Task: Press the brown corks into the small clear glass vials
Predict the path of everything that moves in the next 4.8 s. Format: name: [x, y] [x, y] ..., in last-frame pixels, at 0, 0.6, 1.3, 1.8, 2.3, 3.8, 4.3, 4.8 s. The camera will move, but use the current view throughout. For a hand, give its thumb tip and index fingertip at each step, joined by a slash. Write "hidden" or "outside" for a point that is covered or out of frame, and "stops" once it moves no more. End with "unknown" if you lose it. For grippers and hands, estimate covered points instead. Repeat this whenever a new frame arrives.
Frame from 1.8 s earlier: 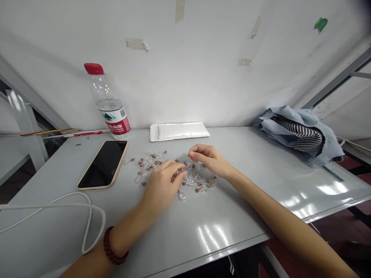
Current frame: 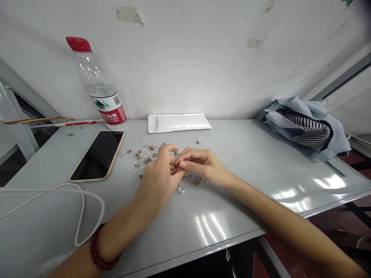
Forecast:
pile of small corked glass vials: [162, 162] [162, 162] [162, 162] [177, 163] [179, 161] [180, 164] [167, 166] [171, 167]
left hand: [184, 167]/[178, 153] [183, 170]/[183, 157] [172, 163]/[179, 157] [182, 194]/[189, 190] [197, 183]/[193, 166] [182, 135]/[184, 136] [145, 142]/[150, 141] [159, 151]/[165, 144]
right hand: [182, 164]/[176, 166] [186, 164]/[184, 164] [196, 151]/[193, 155] [213, 185]/[211, 175] [209, 145]/[206, 133] [201, 142]/[195, 140] [175, 150]/[173, 141] [187, 202]/[186, 146]

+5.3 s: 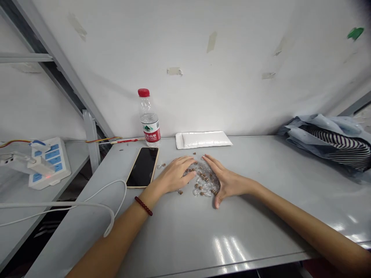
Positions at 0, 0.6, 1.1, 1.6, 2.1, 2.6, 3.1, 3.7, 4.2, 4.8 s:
pile of small corked glass vials: [200, 179] [190, 177] [186, 181] [179, 182] [182, 181] [182, 181] [172, 172] [188, 170] stops
small clear glass vial: hidden hidden hidden hidden hidden hidden [204, 178] [212, 181] [215, 183] [215, 165]
small brown cork: hidden hidden hidden hidden hidden hidden [204, 182] [207, 182] [210, 183] [211, 195]
left hand: [195, 172]/[197, 161] [179, 157]/[183, 157] [183, 162]/[188, 158] [180, 159]/[180, 170] [180, 160]/[182, 168] [179, 162]/[182, 165] [199, 178]/[202, 178] [207, 189]/[211, 183] [209, 184]/[210, 188] [208, 195]/[207, 197]
right hand: [213, 210]/[203, 155] [202, 207]/[191, 159] [194, 205]/[184, 157] [184, 203]/[178, 158] [195, 193]/[191, 158] [205, 182]/[202, 177] [214, 181]/[211, 183] [218, 185]/[215, 184] [215, 187]/[213, 185] [216, 170]/[213, 166]

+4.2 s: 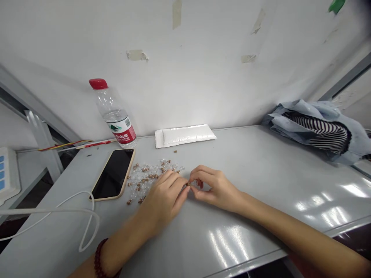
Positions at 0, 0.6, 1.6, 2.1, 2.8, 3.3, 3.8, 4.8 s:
small clear glass vial: [193, 185] [195, 163] [202, 171] [203, 173] hidden hidden hidden hidden
small brown cork: [188, 185] [191, 196] [183, 200] stops
small clear glass vial: hidden hidden hidden hidden [199, 184] [200, 182] [207, 171] [214, 175]
small brown cork: hidden hidden hidden hidden [192, 185] [189, 189] [188, 198] [188, 200]
left hand: [186, 187]/[188, 190] [187, 199]/[186, 200] unknown
right hand: [193, 189]/[190, 188] [196, 168]/[193, 164] [207, 174]/[204, 176] [208, 178]/[206, 179] [200, 189]/[195, 189] [202, 187]/[198, 186] [207, 173]/[205, 177] [208, 175]/[201, 177]

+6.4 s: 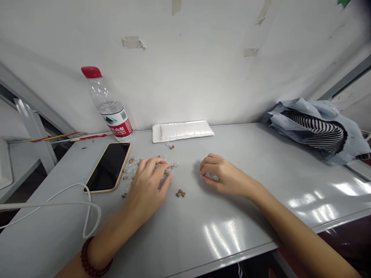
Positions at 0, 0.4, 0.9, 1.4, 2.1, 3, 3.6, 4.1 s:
small clear glass vial: hidden hidden [190, 179] [197, 168] hidden hidden hidden hidden
small clear glass vial: hidden [159, 220] [159, 220] [159, 220] [178, 198] [202, 162] hidden hidden
left hand: [168, 173]/[172, 167] [174, 168]/[175, 168] [187, 180]/[188, 181] [174, 184]/[179, 186] [172, 200]/[179, 208] [171, 177]/[175, 181] [172, 176]/[171, 180] [183, 180]/[184, 186]
right hand: [205, 176]/[203, 180] [200, 173]/[198, 178] [192, 183]/[185, 180] [199, 172]/[195, 171] [188, 197]/[182, 182] [204, 166]/[200, 166] [205, 164]/[199, 166] [190, 183]/[185, 181]

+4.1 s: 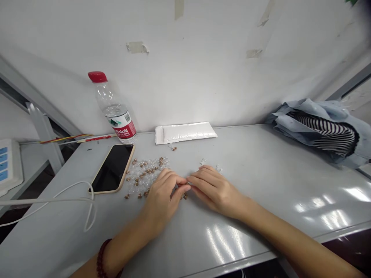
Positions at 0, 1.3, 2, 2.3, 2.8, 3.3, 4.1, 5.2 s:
small clear glass vial: hidden [164, 179] [192, 189] [193, 185] [207, 164] hidden hidden hidden
small clear glass vial: hidden hidden hidden hidden hidden [182, 203] [197, 191] [213, 157]
left hand: [185, 183]/[186, 188] [167, 181]/[169, 179] [187, 189]/[186, 201] [186, 185]/[182, 199] [183, 198]/[189, 191] [184, 198]/[188, 203] [188, 194]/[188, 202] [185, 188]/[185, 193]
right hand: [192, 186]/[187, 184] [205, 168]/[201, 168] [194, 193]/[189, 192] [199, 189]/[195, 188] [210, 165]/[207, 166] [208, 167]/[202, 165] [197, 194]/[195, 198] [213, 155]/[215, 162]

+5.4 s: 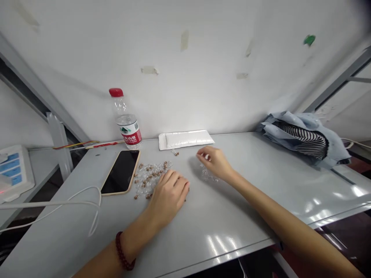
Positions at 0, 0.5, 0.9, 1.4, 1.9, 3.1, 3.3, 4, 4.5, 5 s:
small clear glass vial: [174, 153] [176, 148] [182, 150] [192, 145] [190, 179] [205, 163] hidden hidden hidden hidden
small clear glass vial: hidden hidden hidden hidden hidden [168, 200] [168, 200] [168, 200] [179, 193] [195, 185]
left hand: [187, 182]/[188, 188] [170, 171]/[174, 176] [173, 172]/[177, 178] [174, 171]/[177, 176] [190, 185]/[189, 191] [166, 170]/[169, 169] [163, 166]/[165, 166] [163, 192]/[163, 194] [171, 196]/[173, 201] [189, 184]/[191, 188]
right hand: [199, 154]/[197, 157] [181, 151]/[176, 153] [186, 149]/[184, 149] [191, 146]/[190, 145] [191, 181]/[189, 178] [208, 164]/[206, 166] [210, 163]/[207, 166] [207, 168]/[199, 172] [201, 172]/[197, 174] [195, 190]/[190, 190]

